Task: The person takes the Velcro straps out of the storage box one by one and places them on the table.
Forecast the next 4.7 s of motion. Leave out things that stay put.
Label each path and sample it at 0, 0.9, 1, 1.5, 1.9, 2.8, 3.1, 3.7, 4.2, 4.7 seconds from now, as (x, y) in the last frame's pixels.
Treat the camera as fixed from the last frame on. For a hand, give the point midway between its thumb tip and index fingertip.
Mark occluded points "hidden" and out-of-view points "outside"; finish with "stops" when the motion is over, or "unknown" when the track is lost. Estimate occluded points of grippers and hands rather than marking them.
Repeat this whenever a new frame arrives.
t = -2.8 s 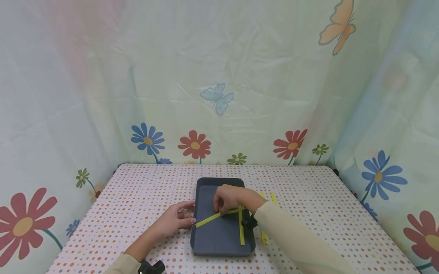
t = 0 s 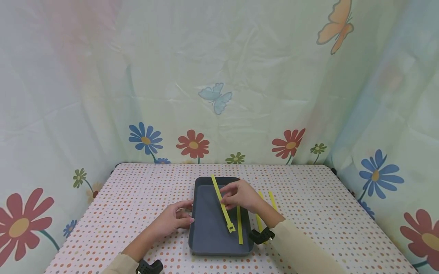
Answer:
yellow Velcro strap: (222, 204) (228, 197) (229, 195) (230, 196) (231, 197) (244, 201) (250, 202) (266, 205) (280, 209) (285, 212)
right hand: (230, 198) (237, 192) (238, 191) (239, 189) (241, 188) (253, 192) (260, 193) (275, 195) (289, 199) (293, 202)

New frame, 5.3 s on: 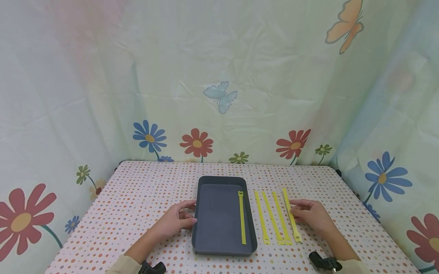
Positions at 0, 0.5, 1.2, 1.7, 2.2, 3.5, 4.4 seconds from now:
right hand: (300, 206) (300, 209) (301, 210) (301, 211) (301, 209) (286, 200) (260, 196)

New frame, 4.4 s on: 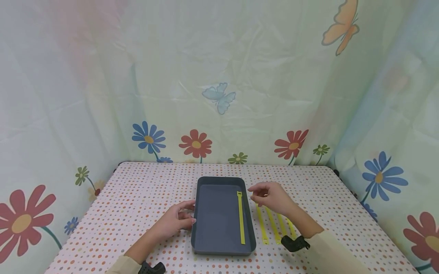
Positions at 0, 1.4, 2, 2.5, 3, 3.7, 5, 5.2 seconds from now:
yellow Velcro strap: (241, 218) (241, 218) (241, 218) (241, 217) (238, 217) (232, 214) (228, 213) (227, 212)
right hand: (259, 196) (248, 212) (249, 217) (251, 215) (248, 214) (242, 212) (239, 212) (238, 212)

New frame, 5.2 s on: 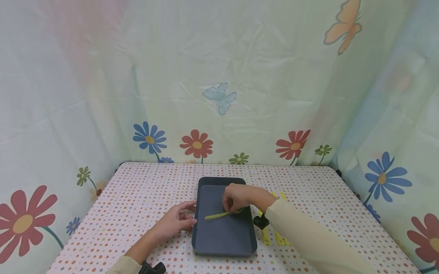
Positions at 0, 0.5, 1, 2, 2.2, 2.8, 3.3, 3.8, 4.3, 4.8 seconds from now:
yellow Velcro strap: (228, 213) (225, 208) (223, 206) (226, 206) (226, 207) (227, 208) (229, 206) (234, 203) (242, 205) (249, 206)
right hand: (239, 213) (235, 208) (233, 206) (231, 201) (232, 201) (234, 199) (237, 196) (242, 193) (250, 195) (259, 196)

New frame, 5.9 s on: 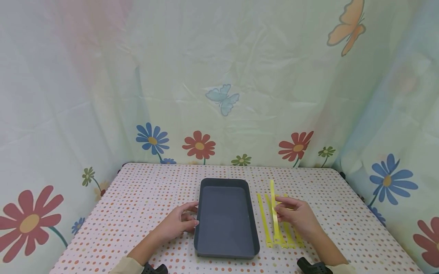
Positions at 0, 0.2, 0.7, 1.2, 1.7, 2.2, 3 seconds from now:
yellow Velcro strap: (274, 212) (279, 213) (290, 215) (300, 216) stops
right hand: (284, 203) (289, 202) (300, 204) (306, 206) (310, 209) (311, 212) (311, 214)

